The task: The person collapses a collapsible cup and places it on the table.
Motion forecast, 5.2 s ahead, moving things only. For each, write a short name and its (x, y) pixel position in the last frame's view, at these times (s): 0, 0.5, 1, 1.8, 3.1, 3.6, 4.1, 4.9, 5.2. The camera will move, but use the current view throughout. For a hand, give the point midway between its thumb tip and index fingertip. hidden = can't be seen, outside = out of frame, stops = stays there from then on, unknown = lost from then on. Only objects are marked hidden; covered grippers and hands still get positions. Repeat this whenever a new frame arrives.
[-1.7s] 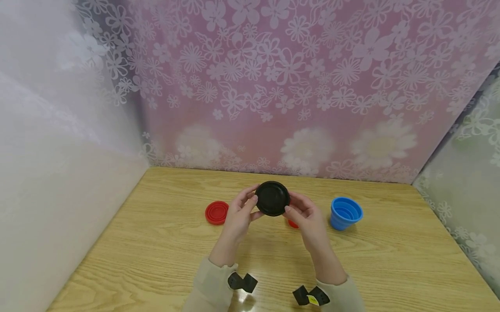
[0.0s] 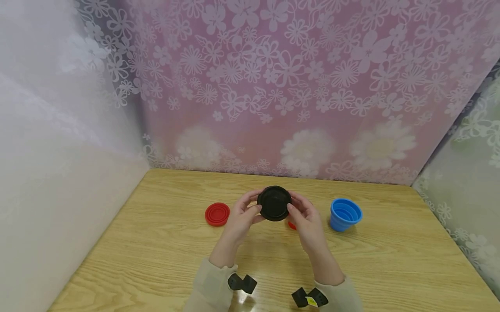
black collapsible cup: (274, 203) (275, 211) (275, 214) (274, 218) (271, 222) (271, 223) (269, 222) (279, 212) (279, 212)
left hand: (269, 197) (268, 203) (273, 200) (276, 204) (275, 208) (274, 208) stops
right hand: (292, 198) (291, 200) (287, 202) (285, 205) (282, 210) (282, 210) (280, 210) (294, 201) (294, 200)

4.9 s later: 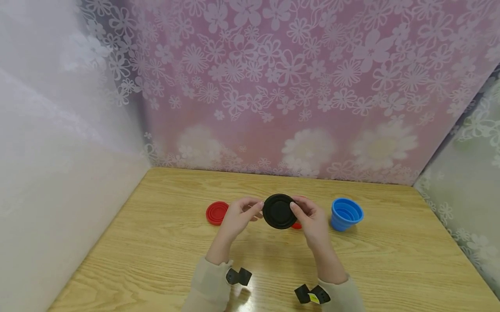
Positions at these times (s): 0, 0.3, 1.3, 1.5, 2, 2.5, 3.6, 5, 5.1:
black collapsible cup: (280, 211) (280, 211) (274, 205) (273, 205) (273, 204) (273, 205) (260, 209) (253, 214) (253, 214)
left hand: (269, 204) (271, 207) (266, 201) (265, 201) (264, 201) (263, 199) (253, 206) (247, 213) (247, 213)
right hand: (296, 200) (295, 200) (294, 204) (294, 204) (294, 203) (295, 202) (277, 206) (267, 212) (267, 212)

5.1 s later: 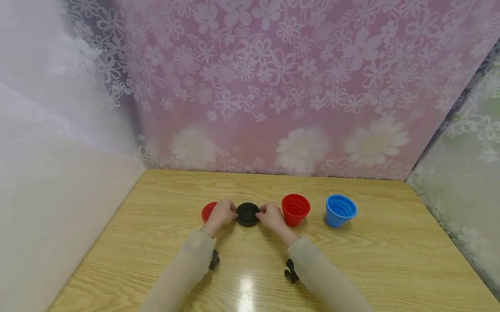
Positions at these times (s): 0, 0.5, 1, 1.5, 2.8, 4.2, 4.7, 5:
red collapsible cup: (295, 210) (295, 210) (295, 210) (295, 210) (294, 210) (265, 205) stops
left hand: (242, 213) (247, 208) (260, 208) (279, 208) (292, 210) (263, 203) (261, 198) (260, 196)
right hand: (262, 211) (264, 211) (279, 210) (301, 206) (310, 209) (281, 201) (282, 197) (282, 196)

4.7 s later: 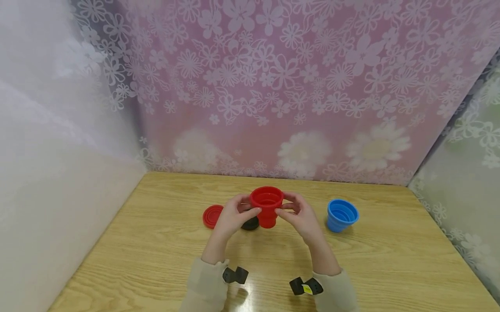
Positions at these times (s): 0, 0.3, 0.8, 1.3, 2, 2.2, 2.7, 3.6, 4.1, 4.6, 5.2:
red collapsible cup: (267, 206) (268, 209) (269, 214) (268, 216) (269, 223) (269, 223) (270, 221) (275, 214) (274, 212) (269, 208) (274, 207)
right hand: (284, 200) (284, 200) (284, 201) (284, 204) (280, 210) (280, 211) (281, 209) (287, 205) (287, 205) (284, 204) (290, 201)

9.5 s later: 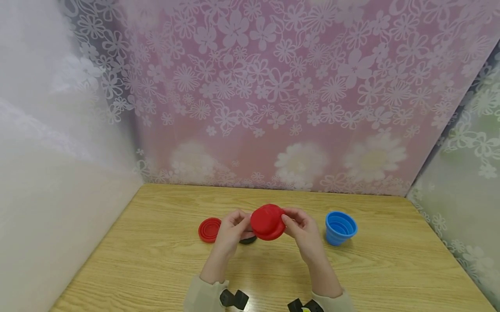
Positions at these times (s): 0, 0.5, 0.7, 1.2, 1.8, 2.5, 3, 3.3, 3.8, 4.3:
red collapsible cup: (268, 222) (267, 222) (267, 224) (266, 229) (267, 236) (266, 239) (266, 239) (265, 239) (266, 237) (269, 231)
left hand: (258, 218) (261, 212) (263, 213) (261, 218) (263, 223) (269, 220) (270, 223) (268, 223) (268, 221) (267, 218)
right hand: (286, 213) (282, 213) (282, 214) (282, 217) (278, 219) (275, 221) (273, 223) (273, 224) (274, 220) (280, 216)

